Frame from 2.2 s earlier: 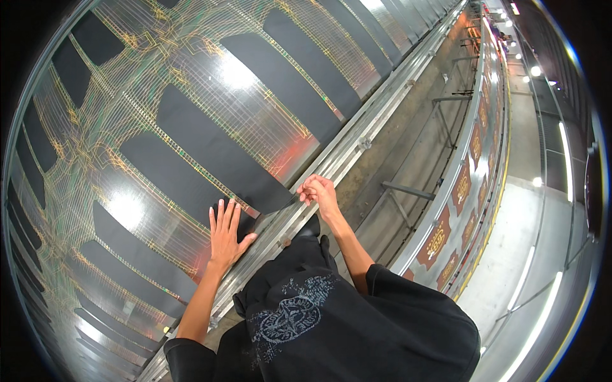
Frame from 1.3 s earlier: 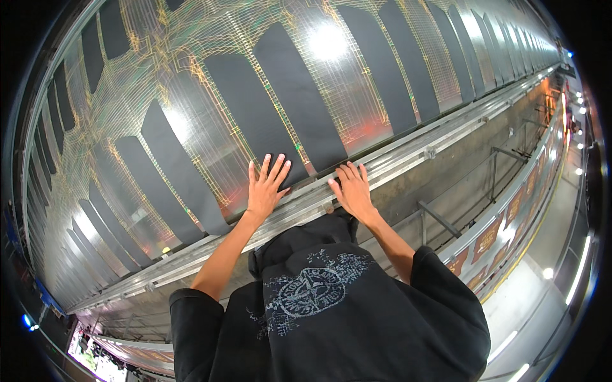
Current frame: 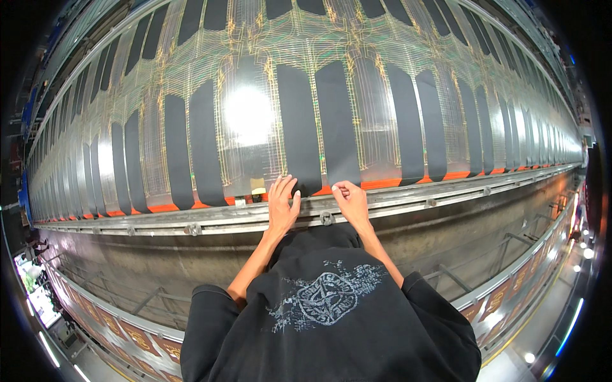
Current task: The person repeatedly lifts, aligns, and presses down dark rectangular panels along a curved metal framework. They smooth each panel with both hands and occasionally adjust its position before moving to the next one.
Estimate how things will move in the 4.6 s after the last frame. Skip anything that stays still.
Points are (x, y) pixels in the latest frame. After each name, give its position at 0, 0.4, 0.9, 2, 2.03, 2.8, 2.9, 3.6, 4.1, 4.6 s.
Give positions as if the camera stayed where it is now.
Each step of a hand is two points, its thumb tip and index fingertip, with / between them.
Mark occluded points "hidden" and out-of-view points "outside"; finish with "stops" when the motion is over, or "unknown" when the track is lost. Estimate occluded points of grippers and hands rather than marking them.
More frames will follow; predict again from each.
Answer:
left hand: (298, 194)/(295, 180) (310, 135)/(299, 111) (315, 97)/(312, 76) (340, 184)/(345, 149) (340, 185)/(345, 150) (305, 195)/(325, 155) (305, 196)/(323, 156) (299, 191)/(304, 186) (305, 195)/(310, 169) (285, 214)/(290, 191)
right hand: (335, 189)/(335, 190) (339, 193)/(341, 185) (344, 200)/(345, 192) (380, 209)/(376, 210) (380, 209)/(377, 209) (350, 192)/(342, 194) (345, 193)/(336, 195) (351, 193)/(356, 192) (350, 185)/(343, 190) (304, 191)/(300, 189)

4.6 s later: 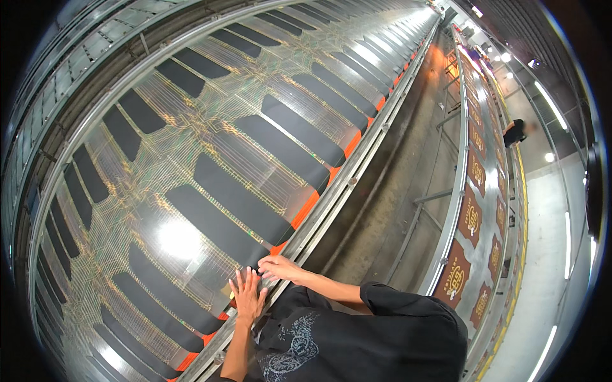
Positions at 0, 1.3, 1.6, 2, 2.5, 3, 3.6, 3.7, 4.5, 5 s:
left hand: (266, 290)/(253, 272) (194, 342)/(180, 335) (171, 297)/(153, 283) (161, 282)/(145, 271) (195, 356)/(200, 354) (192, 353)/(195, 353) (197, 346)/(200, 344) stops
right hand: (260, 264)/(258, 265) (217, 315)/(220, 314) (231, 315)/(236, 318) (236, 303)/(239, 304) (238, 296)/(240, 297) (237, 292)/(239, 292) (243, 285)/(243, 289) stops

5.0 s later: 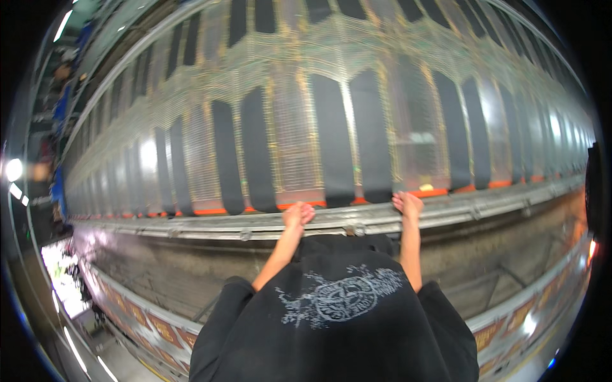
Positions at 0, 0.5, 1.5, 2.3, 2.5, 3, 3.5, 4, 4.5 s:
right hand: (401, 192)/(401, 194) (395, 192)/(396, 192) (390, 196)/(389, 196) (384, 194)/(384, 196) (384, 196)/(383, 197) (384, 195)/(382, 197) (385, 195)/(383, 196) (396, 188)/(398, 193) (358, 196)/(361, 202)

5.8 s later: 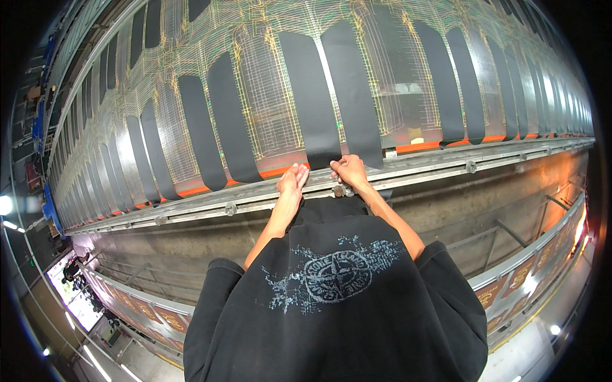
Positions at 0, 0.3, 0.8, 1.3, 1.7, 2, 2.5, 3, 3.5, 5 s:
dark gray fabric panel: (354, 92) (354, 92) (354, 92) (354, 92) (352, 90) (353, 92) (351, 89) (352, 89) (353, 89) (368, 86)
left hand: (295, 164)/(297, 165) (295, 163)/(297, 165) (293, 164)/(296, 165) (293, 167)/(296, 169) (293, 167)/(296, 169) (296, 163)/(300, 164) (318, 163)/(323, 164) (319, 165)/(323, 168) (319, 166)/(324, 168) (205, 194)/(211, 191)
right hand: (331, 163)/(335, 168) (331, 163)/(335, 168) (333, 162)/(336, 168) (332, 154)/(334, 149) (358, 161)/(368, 154) (375, 152)/(381, 147) (371, 147)/(372, 146) (371, 149)/(377, 152) (380, 154)/(389, 150) (249, 178)/(258, 174)

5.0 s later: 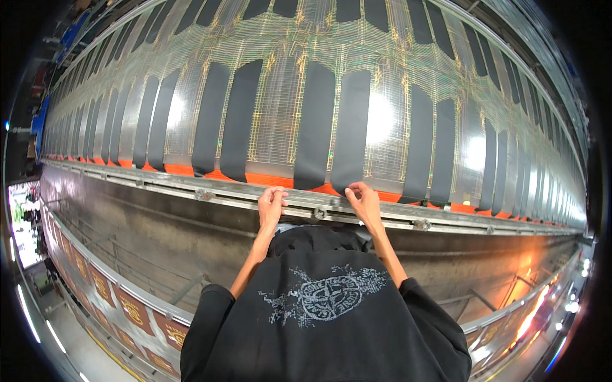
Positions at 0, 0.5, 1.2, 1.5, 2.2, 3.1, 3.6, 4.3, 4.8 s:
dark gray fabric panel: (315, 125) (312, 120) (315, 113) (318, 120) (312, 113) (313, 113) (313, 112) (313, 111) (314, 120)
left hand: (280, 188)/(283, 188) (290, 99)/(292, 89) (318, 74)/(316, 72) (300, 103)/(301, 101) (313, 75)/(309, 71) (314, 76)/(310, 71) (315, 75)/(310, 71) (321, 77)/(325, 71) (325, 101)/(330, 84)
right hand: (347, 190)/(352, 189) (317, 167)/(330, 172) (310, 172)/(323, 173) stops

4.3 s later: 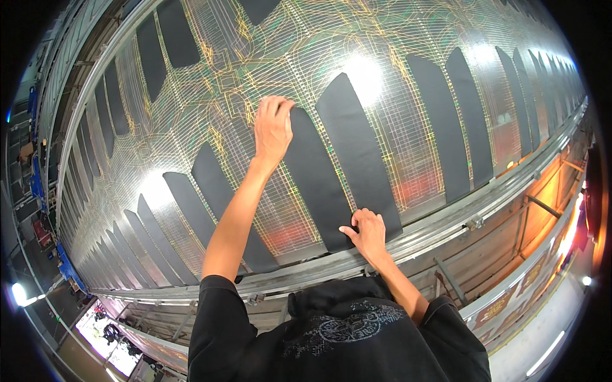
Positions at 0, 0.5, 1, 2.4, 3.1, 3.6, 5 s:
dark gray fabric panel: (312, 176) (318, 181) (317, 181) (315, 189) (315, 188) (317, 188) (314, 184)
left hand: (293, 113)/(292, 102) (316, 140)/(308, 115) (333, 206)/(332, 178) unknown
right hand: (343, 230)/(357, 226) (345, 226)/(357, 223) (356, 241)/(365, 243) (350, 240)/(356, 245) (351, 237)/(358, 247) (350, 238)/(357, 245) (426, 237)/(423, 240)

